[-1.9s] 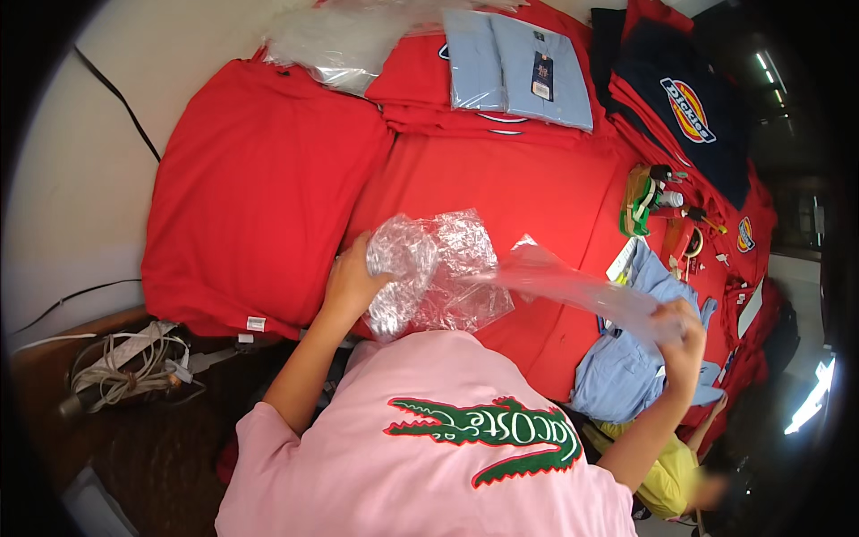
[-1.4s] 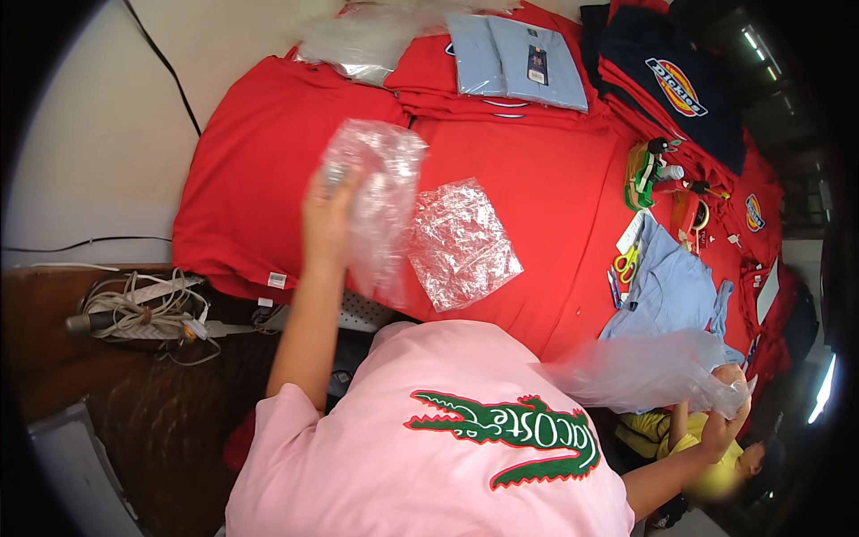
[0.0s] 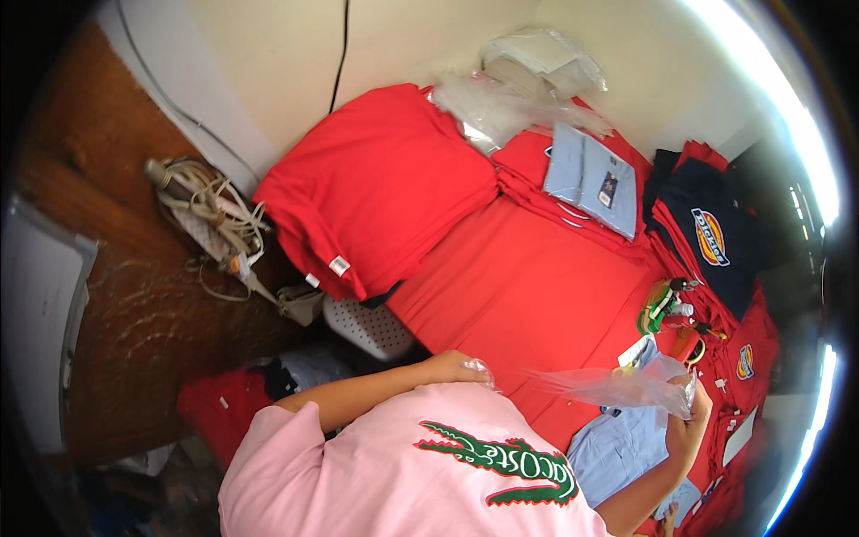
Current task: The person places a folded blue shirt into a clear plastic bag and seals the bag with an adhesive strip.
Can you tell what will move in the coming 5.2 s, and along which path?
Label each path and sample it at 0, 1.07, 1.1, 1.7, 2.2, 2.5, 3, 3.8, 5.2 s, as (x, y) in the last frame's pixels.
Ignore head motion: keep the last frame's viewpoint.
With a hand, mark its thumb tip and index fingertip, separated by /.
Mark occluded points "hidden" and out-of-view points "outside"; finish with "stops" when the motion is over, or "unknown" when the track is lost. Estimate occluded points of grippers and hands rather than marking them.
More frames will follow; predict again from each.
crumpled clear plastic wrapper: (476, 369) (413, 158) (413, 159) (404, 157) (404, 157) (466, 206) (502, 247) hidden hidden
bunch of clear plastic bags: (617, 388) (533, 118) (527, 91) (501, 126) (509, 107) stops
left hand: (486, 381)/(488, 377) (407, 122)/(413, 140) (406, 123)/(413, 140) (397, 124)/(407, 143) (394, 123)/(404, 141) (458, 182)/(473, 192) (448, 239)/(449, 234) (487, 247)/(499, 239) (636, 332)/(620, 346)
right hand: (671, 400)/(672, 395) (591, 98)/(581, 89) (588, 81)/(580, 75) (544, 120)/(545, 121) (509, 153)/(531, 134) (457, 220)/(474, 187) (507, 254)/(523, 248) (452, 220)/(455, 215) (658, 440)/(646, 430)

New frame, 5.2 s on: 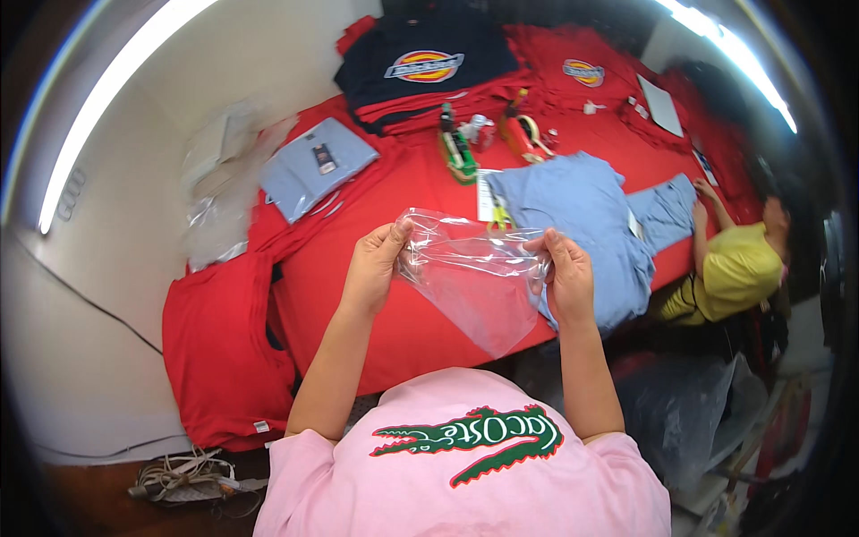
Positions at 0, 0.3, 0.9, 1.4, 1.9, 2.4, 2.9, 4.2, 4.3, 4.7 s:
clear self-seal plastic bag: (476, 275) (563, 312) (601, 379) (595, 378) (561, 360) (552, 359) (540, 357) (543, 480) (531, 480) (481, 409)
left hand: (401, 223)/(410, 244) (529, 280)/(530, 281) (596, 358)/(598, 334) (567, 353)/(565, 343) (541, 350)/(537, 355) (521, 341)/(515, 351) (504, 330)/(502, 345) outside outside (434, 439)/(436, 433)
right hand: (548, 235)/(528, 244) (606, 294)/(604, 288) (629, 383)/(623, 389) (611, 353)/(603, 365) (639, 329)/(630, 317) (574, 352)/(572, 342) (572, 347)/(575, 340) (638, 466)/(645, 462) (633, 472)/(638, 466) (538, 414)/(540, 408)

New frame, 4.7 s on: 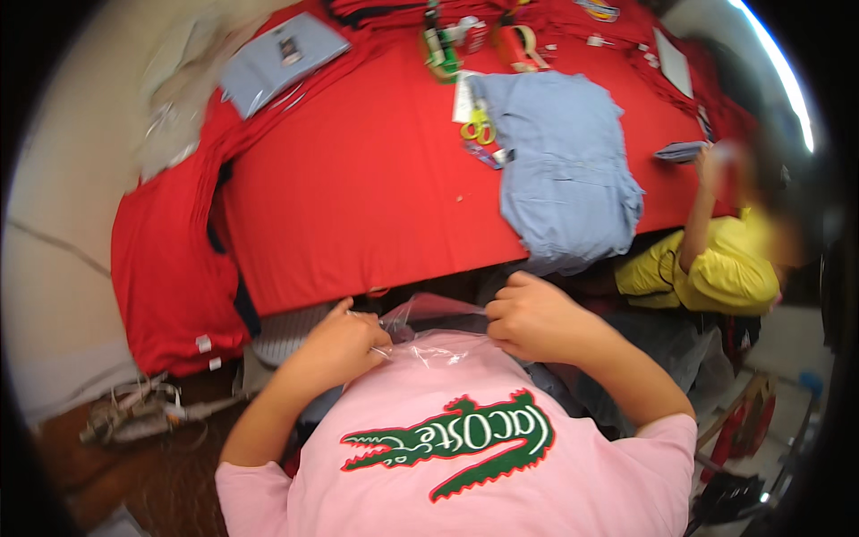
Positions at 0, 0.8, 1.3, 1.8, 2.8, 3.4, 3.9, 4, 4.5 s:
clear self-seal plastic bag: (436, 330) (437, 304) (438, 300) (488, 300) (485, 321) (434, 341) (442, 298) (441, 299) (459, 320)
folded light blue shirt: (682, 152) (682, 152) (682, 152) (682, 152) (682, 152) (682, 152) (424, 175) (424, 173) (434, 234)
left hand: (380, 361)/(384, 354) (399, 310)/(396, 307) (401, 309)/(400, 307) (448, 309)/(444, 306) (449, 339)/(445, 334) (401, 351)/(401, 353) (421, 232)/(441, 201) (420, 222)/(438, 189) (427, 289)/(440, 253)
right hand: (502, 344)/(505, 337) (466, 307)/(466, 306) (471, 304)/(472, 303) (519, 316)/(519, 314) (522, 323)/(519, 320) (470, 329)/(469, 326) (476, 305)/(475, 303) (476, 306)/(475, 304) (488, 326)/(485, 323)

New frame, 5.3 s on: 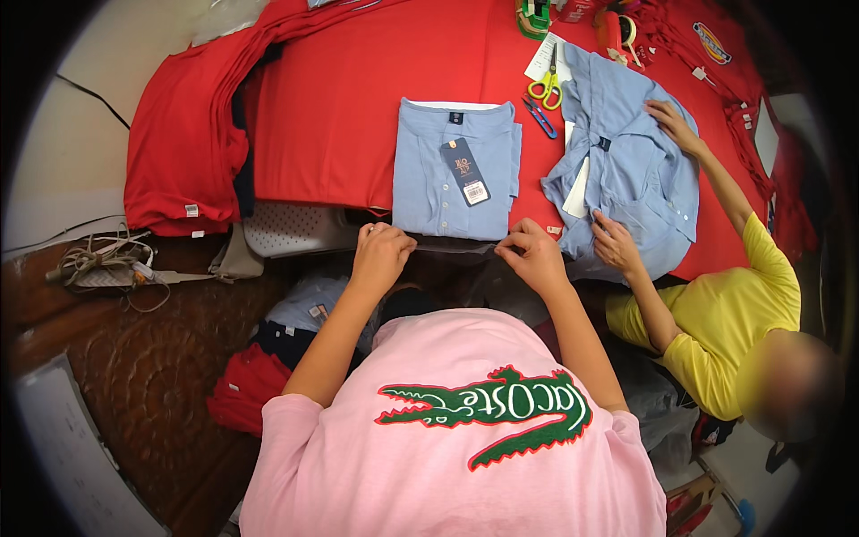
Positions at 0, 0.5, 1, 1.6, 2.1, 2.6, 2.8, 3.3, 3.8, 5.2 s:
clear self-seal plastic bag: (454, 252) (459, 249) (438, 248) (453, 252) (452, 249) (454, 242) (458, 243) (448, 248) (455, 243) (455, 209)
left hand: (411, 248)/(412, 245) (412, 245)/(411, 244) (381, 220)/(382, 220) (416, 180)/(408, 175) (423, 170)/(417, 155) (505, 147)/(498, 110) (501, 146)/(496, 113) (402, 208)/(399, 200) (409, 192)/(404, 189) (418, 165)/(414, 154)
right hand: (500, 252)/(504, 247) (508, 227)/(510, 221) (490, 225)/(495, 220) (506, 225)/(514, 226) (501, 205)/(509, 206) (506, 209)/(512, 209) (504, 195)/(511, 195) (504, 204)/(511, 202) (502, 202)/(509, 201) (510, 165)/(513, 158)

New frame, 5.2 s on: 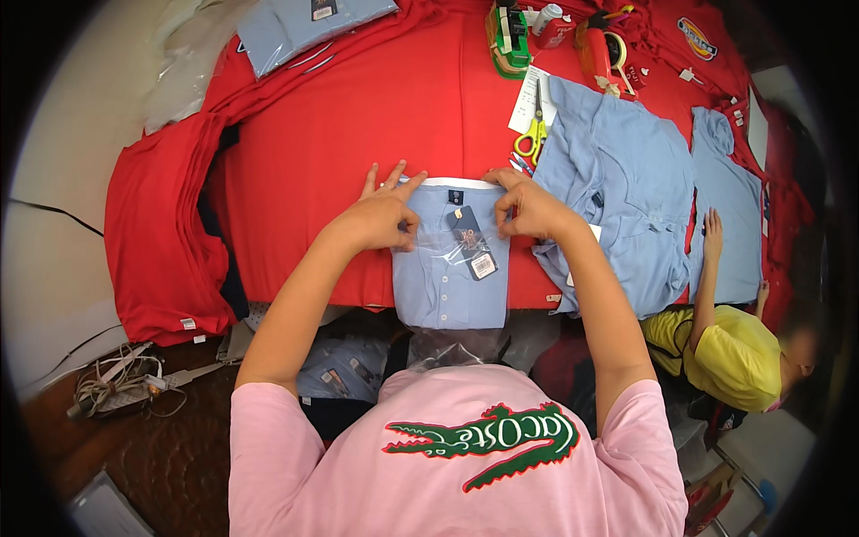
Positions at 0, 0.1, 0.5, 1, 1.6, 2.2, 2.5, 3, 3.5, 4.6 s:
clear self-seal plastic bag: (452, 295) (453, 294) (453, 289) (449, 280) (476, 119) (434, 197) (436, 196) (440, 206) (435, 212) (443, 225)
folded light blue shirt: (452, 252) (453, 255) (450, 254) (449, 251) (472, 91) (430, 180) (433, 179) (439, 184) (435, 203) (439, 214)
left hand: (407, 251)/(402, 240) (405, 251)/(399, 240) (412, 251)/(413, 247) (408, 205)/(392, 201) (326, 160)/(304, 168) (437, 263)/(441, 234) (456, 240)/(458, 217) (426, 249)/(417, 243) (404, 246)/(405, 238) (451, 200)/(454, 160)
right hand: (504, 236)/(506, 229) (506, 233)/(508, 226) (505, 221)/(513, 216) (503, 206)/(513, 201) (610, 144)/(634, 143) (456, 310)/(452, 277) (462, 318)/(457, 279) (485, 304)/(472, 282) (396, 226)/(386, 194) (447, 261)/(494, 218)

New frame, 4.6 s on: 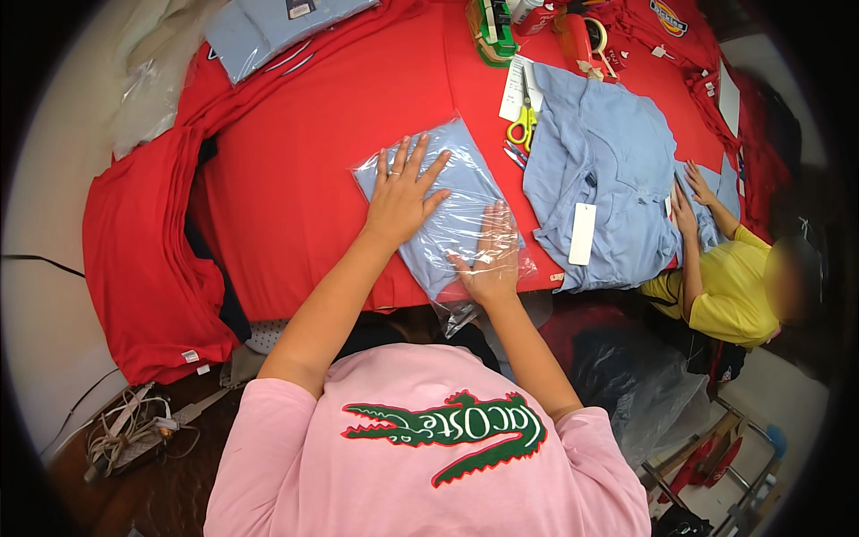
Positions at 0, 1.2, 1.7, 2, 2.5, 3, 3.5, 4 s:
folded light blue shirt: (438, 208) (445, 195) stops
left hand: (449, 193)/(448, 152) (493, 249)/(507, 214) (490, 243)/(502, 209) stops
right hand: (449, 254)/(491, 207) (495, 299)/(499, 290) (505, 311)/(506, 303) (455, 315)/(454, 291) (471, 292)/(471, 278) (485, 319)/(475, 309) (451, 309)/(448, 303) (453, 318)/(456, 313)

